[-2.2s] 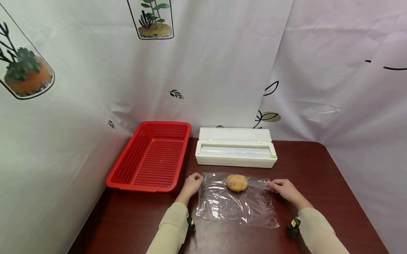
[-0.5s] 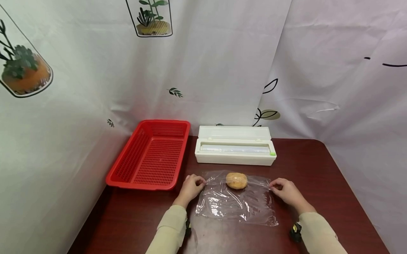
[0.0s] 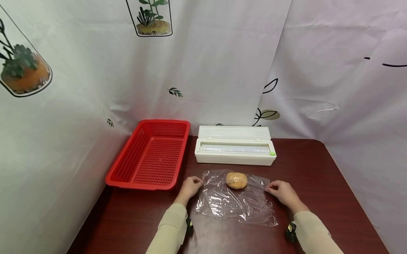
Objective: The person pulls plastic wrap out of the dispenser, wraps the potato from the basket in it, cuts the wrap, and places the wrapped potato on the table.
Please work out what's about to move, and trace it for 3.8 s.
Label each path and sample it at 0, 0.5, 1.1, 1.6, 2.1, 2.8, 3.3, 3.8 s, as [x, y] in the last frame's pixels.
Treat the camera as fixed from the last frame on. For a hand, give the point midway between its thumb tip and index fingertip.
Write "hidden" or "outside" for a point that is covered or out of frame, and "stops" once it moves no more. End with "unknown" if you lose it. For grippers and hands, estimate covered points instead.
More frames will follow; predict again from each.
clear plastic wrap sheet: [236, 198] [236, 198] [236, 198] [237, 189] [237, 180] stops
left hand: [199, 185] [199, 200] [196, 216] [200, 192] [201, 170] [204, 169] [207, 173] [206, 175]
right hand: [266, 192] [269, 205] [273, 226] [274, 201] [273, 180] [269, 178] [265, 179] [263, 178]

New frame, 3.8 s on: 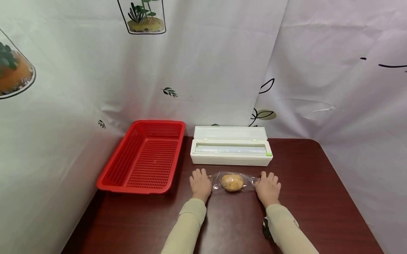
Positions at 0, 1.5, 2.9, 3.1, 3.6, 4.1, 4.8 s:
yellow potato: [232, 182] [229, 185] [232, 191] [232, 191] [233, 193] stops
clear plastic wrap sheet: [233, 182] [231, 186] [231, 197] [232, 198] [231, 199] [233, 196] [232, 189]
left hand: [202, 177] [197, 181] [218, 198] [219, 195] [222, 191] [220, 201] [229, 203]
right hand: [260, 179] [257, 190] [241, 224] [236, 227] [235, 229] [237, 222] [240, 201]

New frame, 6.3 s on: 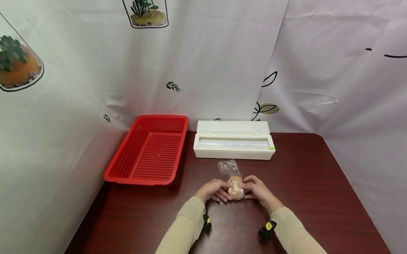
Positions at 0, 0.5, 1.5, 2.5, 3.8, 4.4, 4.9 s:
left hand: [229, 190] [224, 185] [226, 174] [228, 175] [227, 179] [229, 177] [229, 185]
right hand: [240, 185] [241, 185] [238, 174] [237, 175] [238, 179] [238, 178] [238, 175]

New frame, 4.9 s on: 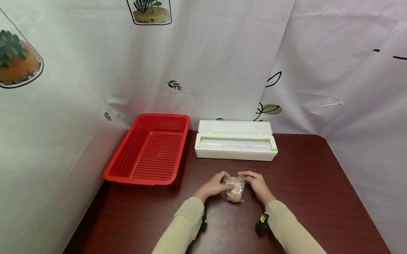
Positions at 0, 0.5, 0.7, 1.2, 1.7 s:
right hand: [239, 176] [238, 181] [239, 181] [238, 191] [237, 189]

